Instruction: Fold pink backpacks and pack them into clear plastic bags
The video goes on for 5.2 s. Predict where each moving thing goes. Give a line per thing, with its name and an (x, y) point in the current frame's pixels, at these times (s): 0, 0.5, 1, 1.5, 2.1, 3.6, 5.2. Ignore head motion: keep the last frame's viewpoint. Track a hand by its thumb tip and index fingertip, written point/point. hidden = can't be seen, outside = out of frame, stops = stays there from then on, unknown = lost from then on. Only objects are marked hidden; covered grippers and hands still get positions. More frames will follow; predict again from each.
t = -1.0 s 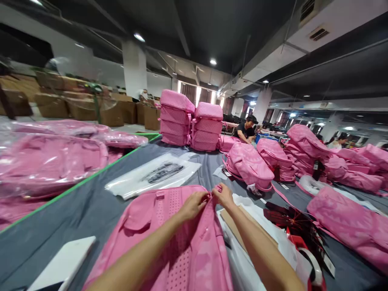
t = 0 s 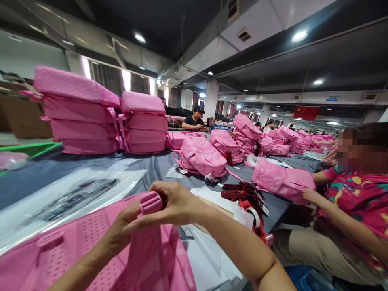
pink backpack: (106, 255) outside (105, 269) outside (119, 280) (136, 279) (121, 276)
left hand: (154, 207)/(158, 208) (152, 204)/(162, 200) (134, 250)/(136, 246) unknown
right hand: (117, 234)/(152, 207) (106, 237)/(137, 208) (124, 178)/(140, 178) (122, 208)/(133, 197) (141, 204)/(133, 203) (153, 205)/(146, 200) (91, 230)/(91, 232)

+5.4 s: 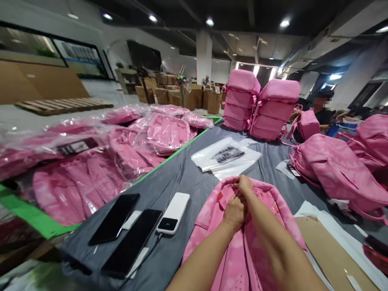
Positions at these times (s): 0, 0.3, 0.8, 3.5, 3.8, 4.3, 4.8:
pink backpack: (242, 241) (242, 254) (243, 240) (240, 242) (242, 242) (241, 229) (245, 219)
left hand: (244, 206)/(250, 200) (245, 200)/(246, 199) outside (236, 217)/(240, 214) (245, 221)/(250, 210) (255, 229)/(257, 212) (248, 227)/(256, 214)
right hand: (231, 185)/(231, 185) (255, 221)/(248, 213) (241, 242)/(238, 225) (258, 225)/(260, 209) (257, 224)/(258, 209) (246, 189)/(240, 186) (228, 172)/(230, 172)

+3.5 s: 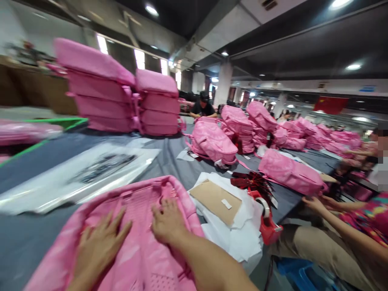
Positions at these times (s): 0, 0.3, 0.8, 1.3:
pink backpack: (133, 247) (140, 244) (129, 234) (147, 219)
clear plastic bag: (85, 174) (85, 174) (85, 174) (96, 168)
left hand: (122, 228)/(135, 220) (140, 222)/(145, 207) (152, 220)/(152, 204) (152, 224)/(157, 206)
right hand: (147, 215)/(149, 200) (155, 214)/(154, 200) (119, 192)/(112, 193) (109, 187)/(115, 184)

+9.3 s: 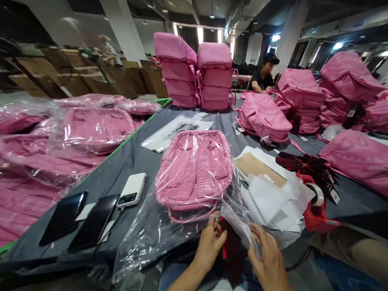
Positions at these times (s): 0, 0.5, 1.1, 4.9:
clear plastic bag: (185, 194) (185, 194) (185, 194) (196, 199)
white tissue paper sheet: (241, 228) (246, 245) (238, 229) hidden
dark red flat strip: (232, 251) (221, 249) (229, 256) hidden
left hand: (227, 229)/(223, 217) (217, 230)/(215, 217) (230, 239)/(232, 216) unknown
right hand: (252, 242)/(249, 225) (253, 236)/(248, 239) (238, 258)/(234, 233) (270, 234)/(271, 234)

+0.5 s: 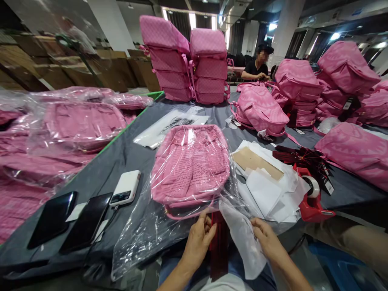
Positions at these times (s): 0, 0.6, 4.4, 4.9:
clear plastic bag: (182, 192) (182, 192) (193, 196) (192, 199)
white tissue paper sheet: (244, 238) (236, 223) hidden hidden
dark red flat strip: (219, 244) (228, 250) hidden hidden
left hand: (215, 226)/(213, 213) (228, 234)/(230, 212) unknown
right hand: (251, 229)/(246, 233) (237, 251)/(232, 228) (267, 227)/(269, 227) (263, 211)/(260, 214)

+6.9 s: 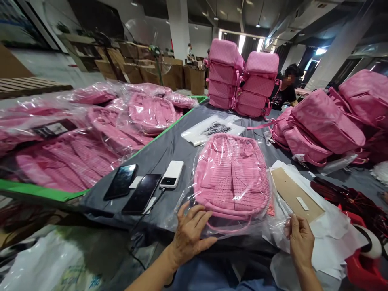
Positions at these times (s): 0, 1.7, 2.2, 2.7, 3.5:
right hand: (292, 214)/(289, 216) outside (387, 266)/(384, 280) outside (243, 209)/(245, 208)

